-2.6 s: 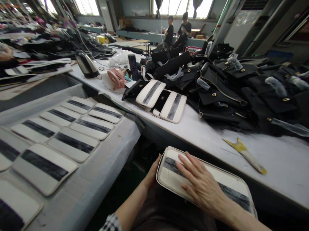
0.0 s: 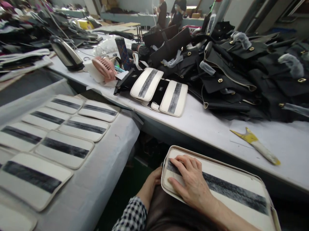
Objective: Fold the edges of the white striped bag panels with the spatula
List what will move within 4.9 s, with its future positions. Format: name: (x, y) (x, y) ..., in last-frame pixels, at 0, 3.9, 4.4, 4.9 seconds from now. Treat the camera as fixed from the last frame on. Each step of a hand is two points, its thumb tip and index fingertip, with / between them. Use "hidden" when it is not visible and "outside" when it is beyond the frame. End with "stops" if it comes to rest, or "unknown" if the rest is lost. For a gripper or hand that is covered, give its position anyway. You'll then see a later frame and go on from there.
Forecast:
white bag panel with black stripe: (216, 189) (222, 181) (209, 180) (211, 180)
left hand: (172, 163)/(175, 164) (264, 221)/(274, 209) (270, 224)/(281, 212) (267, 222)/(273, 211)

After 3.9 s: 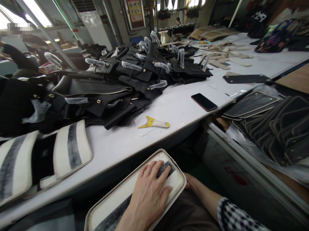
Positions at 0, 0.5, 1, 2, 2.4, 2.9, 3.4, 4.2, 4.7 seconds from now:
white bag panel with black stripe: (133, 196) (134, 199) (128, 205) (127, 200) (126, 200) (126, 198) (125, 199) (126, 204) (127, 202)
left hand: (170, 186)/(171, 168) (171, 186)/(171, 168) (170, 186)/(170, 172) (169, 185)/(171, 166) (169, 185)/(173, 160) (168, 184)/(174, 161) (169, 182)/(173, 163) (168, 186)/(171, 167) (167, 185)/(168, 168)

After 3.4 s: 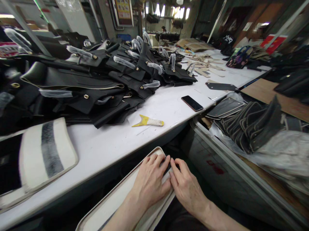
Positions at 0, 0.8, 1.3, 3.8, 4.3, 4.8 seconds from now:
white bag panel with black stripe: (127, 199) (127, 205) (127, 203) (135, 209) (137, 205) (140, 203)
left hand: (170, 175)/(172, 158) (170, 180)/(170, 162) (169, 178)/(167, 163) outside/(110, 229) outside/(106, 220) outside/(108, 221)
right hand: (172, 173)/(169, 160) (167, 160)/(172, 159) (163, 163)/(170, 158) outside outside outside

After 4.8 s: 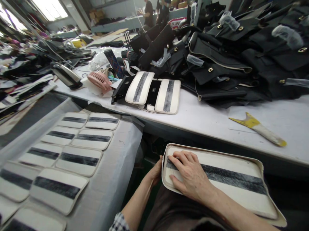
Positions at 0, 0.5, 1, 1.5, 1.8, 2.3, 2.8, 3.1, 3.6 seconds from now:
white bag panel with black stripe: (216, 178) (217, 179) (220, 179) (223, 180) (223, 178) (223, 179) (220, 180) (217, 177) (222, 177)
left hand: (163, 154)/(177, 160) (165, 156)/(172, 156) (168, 161)/(172, 157) (172, 163)/(173, 161) (176, 163)/(175, 160) (174, 160)/(174, 150) (170, 163)/(169, 150) (171, 161)/(167, 145) (173, 162)/(183, 157)
right hand: (173, 174)/(168, 160) (174, 175)/(169, 160) (176, 175)/(170, 161) (175, 175)/(172, 160) (174, 173)/(172, 159) (176, 172)/(172, 157) (176, 175)/(172, 159) (176, 170)/(173, 153) (195, 180)/(189, 160)

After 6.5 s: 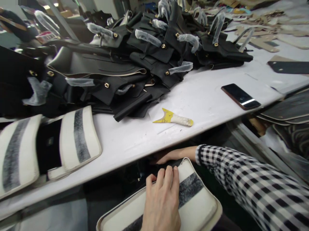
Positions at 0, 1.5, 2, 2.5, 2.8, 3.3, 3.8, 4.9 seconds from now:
white bag panel with black stripe: (157, 204) (158, 221) (157, 227) (157, 220) (155, 225) outside (158, 229) (149, 216)
left hand: (170, 199)/(177, 169) (127, 209)/(132, 203) (121, 216)/(126, 208) (117, 219)/(116, 210) (118, 220)/(116, 211) outside/(107, 223) (107, 215)/(106, 217) (116, 211)/(125, 200)
right hand: (151, 156)/(157, 154) (144, 181)/(145, 183) (129, 192)/(137, 195) (128, 196)/(132, 195) (126, 204)/(130, 203) (112, 220)/(116, 217) (108, 222)/(112, 210) (167, 170)/(163, 169)

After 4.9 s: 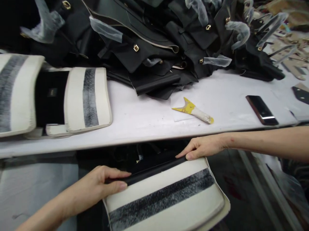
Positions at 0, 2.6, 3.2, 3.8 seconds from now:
white bag panel with black stripe: (162, 198) (161, 204) (173, 221) (167, 215)
left hand: (127, 186)/(132, 177) (212, 210)/(212, 219) (215, 212)/(213, 218) (198, 228)/outside
right hand: (186, 159)/(177, 157) (208, 183)/(202, 184) outside outside

